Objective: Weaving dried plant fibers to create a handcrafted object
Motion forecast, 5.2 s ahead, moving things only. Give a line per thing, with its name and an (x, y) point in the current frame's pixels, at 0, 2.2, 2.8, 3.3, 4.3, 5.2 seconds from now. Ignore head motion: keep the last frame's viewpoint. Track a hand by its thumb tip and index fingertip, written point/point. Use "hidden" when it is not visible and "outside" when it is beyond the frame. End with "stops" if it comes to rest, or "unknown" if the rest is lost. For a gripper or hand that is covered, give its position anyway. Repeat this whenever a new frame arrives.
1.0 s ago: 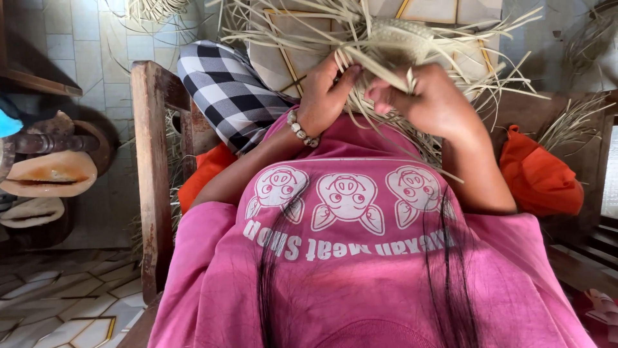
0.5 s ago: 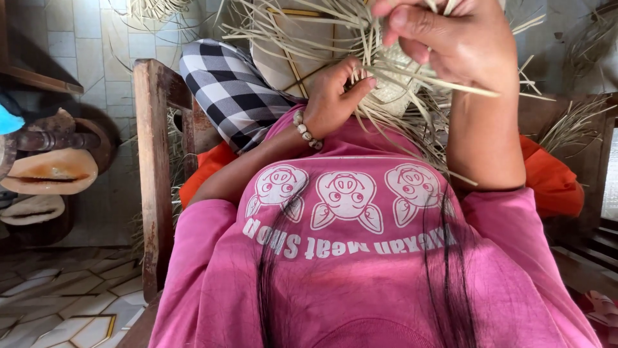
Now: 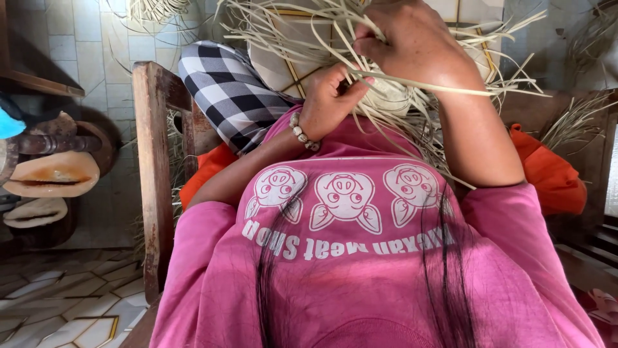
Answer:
partly woven straw basket with loose strands: (386, 82) (379, 68) (370, 50) (376, 64) (383, 38) (378, 59)
left hand: (368, 81)/(365, 76) (355, 60)/(349, 78) (343, 49)/(337, 77) (356, 61)/(354, 53) (324, 42)/(327, 16) (344, 47)/(337, 62)

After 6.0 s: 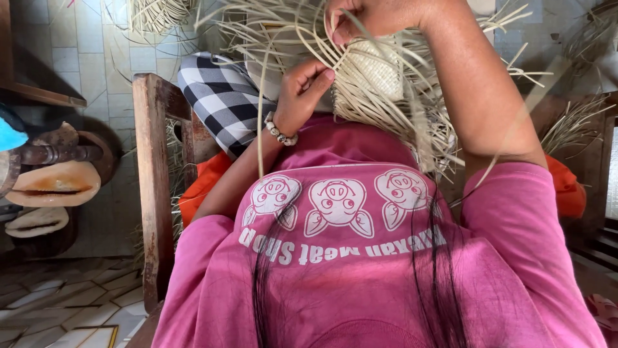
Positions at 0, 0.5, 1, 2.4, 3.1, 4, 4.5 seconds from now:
partly woven straw basket with loose strands: (370, 72) (369, 69) (374, 75) (379, 76) (375, 66) (380, 88) (376, 88)
left hand: (333, 70)/(329, 83) (344, 53)/(347, 46) (349, 55)/(351, 47) (356, 71)/(353, 81) (350, 61)/(352, 57) (365, 77)/(367, 68) (359, 74)/(358, 75)

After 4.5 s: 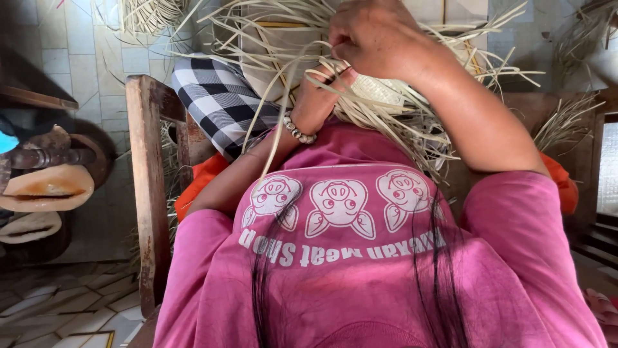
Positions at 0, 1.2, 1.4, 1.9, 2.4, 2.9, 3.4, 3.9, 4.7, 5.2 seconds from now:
partly woven straw basket with loose strands: (372, 87) (376, 76) (377, 76) (382, 78) (382, 82) (382, 83) (380, 83) (382, 74) (370, 65) (370, 57)
left hand: (354, 73)/(353, 75) (339, 77)/(338, 82) (343, 83)/(343, 86) (341, 88)/(341, 90) (344, 87)/(348, 92) (346, 89)/(349, 89) (345, 86)/(333, 105) (344, 86)/(347, 92) (331, 75)/(337, 76) (333, 76)/(327, 93)
right hand: (347, 49)/(340, 52) (353, 60)/(351, 66) (349, 66)/(348, 66) (351, 68)/(354, 71) (352, 70)/(355, 76) (358, 66)/(358, 77) (334, 76)/(350, 72) (332, 62)/(324, 63) (332, 32)/(326, 42) (330, 66)/(330, 70)

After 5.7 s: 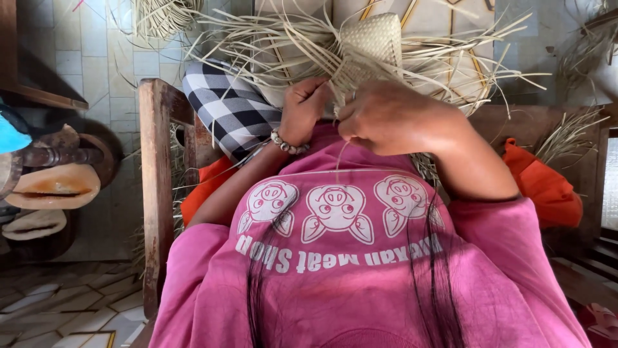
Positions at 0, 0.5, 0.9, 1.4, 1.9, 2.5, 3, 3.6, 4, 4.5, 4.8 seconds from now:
partly woven straw basket with loose strands: (369, 60) (370, 55) (352, 60) (367, 70) (369, 61) (361, 71) (354, 67) (362, 65) (365, 64) (363, 64) (363, 70)
left hand: (327, 87)/(323, 100) (331, 89)/(336, 89) (330, 93)/(320, 107) (336, 92)/(343, 90) (338, 89)/(345, 94) (331, 86)/(335, 80) (330, 88)/(328, 85) stops
right hand: (354, 137)/(362, 145) (330, 88)/(321, 81) (325, 80)/(321, 83) (328, 71)/(317, 65) (348, 105)/(350, 113) (355, 139)/(354, 134) (326, 93)/(339, 85) (330, 97)/(342, 92) (336, 94)/(346, 93) (342, 93)/(340, 88) (326, 74)/(330, 81)

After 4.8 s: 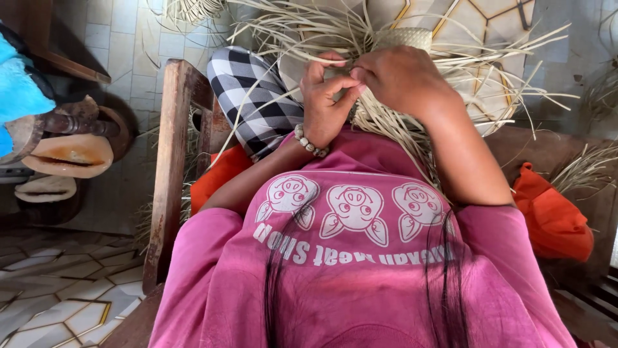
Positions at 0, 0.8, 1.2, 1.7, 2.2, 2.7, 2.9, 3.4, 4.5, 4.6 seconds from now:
partly woven straw basket with loose strands: (396, 72) (396, 74) (394, 73) (392, 71) (391, 69) (397, 66) (401, 65) (404, 51) (408, 63) (403, 52)
left hand: (363, 81)/(358, 83) (354, 81)/(355, 82) (355, 79)/(357, 78) (354, 78)/(356, 77) (354, 75)/(355, 69) (363, 82)/(362, 62) (367, 87)/(370, 76) (361, 55)/(363, 56) (370, 67)/(375, 68) (364, 59)/(367, 61)
right hand: (357, 71)/(360, 79) (353, 73)/(361, 73) (370, 96)/(381, 94) (421, 115)/(420, 124) (616, 178)/(582, 212) (391, 129)/(361, 164) (388, 124)/(360, 159) (386, 124)/(383, 146) (367, 81)/(372, 84) (365, 77)/(370, 84)

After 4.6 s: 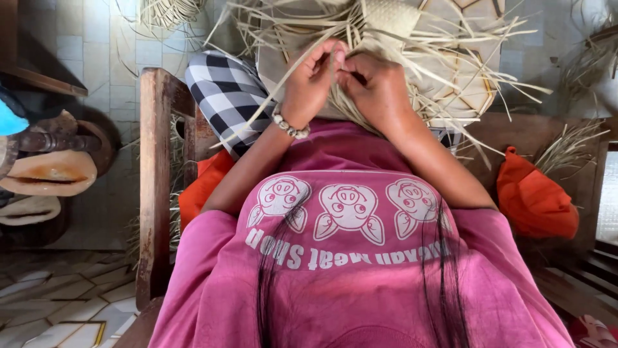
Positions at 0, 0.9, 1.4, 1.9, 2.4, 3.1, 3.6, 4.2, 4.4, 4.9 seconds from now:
partly woven straw basket with loose strands: (381, 46) (387, 59) (383, 73) (383, 75) (388, 74) (385, 64) (390, 65) (394, 67) (394, 65) (393, 76)
left hand: (343, 56)/(346, 57) (353, 73)/(355, 69) (355, 74)/(348, 62) (359, 77)/(350, 78) (357, 78)/(346, 91) (351, 74)/(339, 94) (351, 77)/(355, 77) (358, 80)/(361, 83) (361, 81)/(362, 78) (360, 83)/(354, 92)
right hand: (346, 74)/(351, 81) (361, 87)/(365, 87) (334, 44)/(335, 53) (356, 51)/(349, 52) (348, 43)/(344, 40) (393, 77)/(400, 69) (383, 79)/(386, 79) (370, 77)/(370, 81) (371, 71)/(374, 89) (407, 61)/(387, 59)

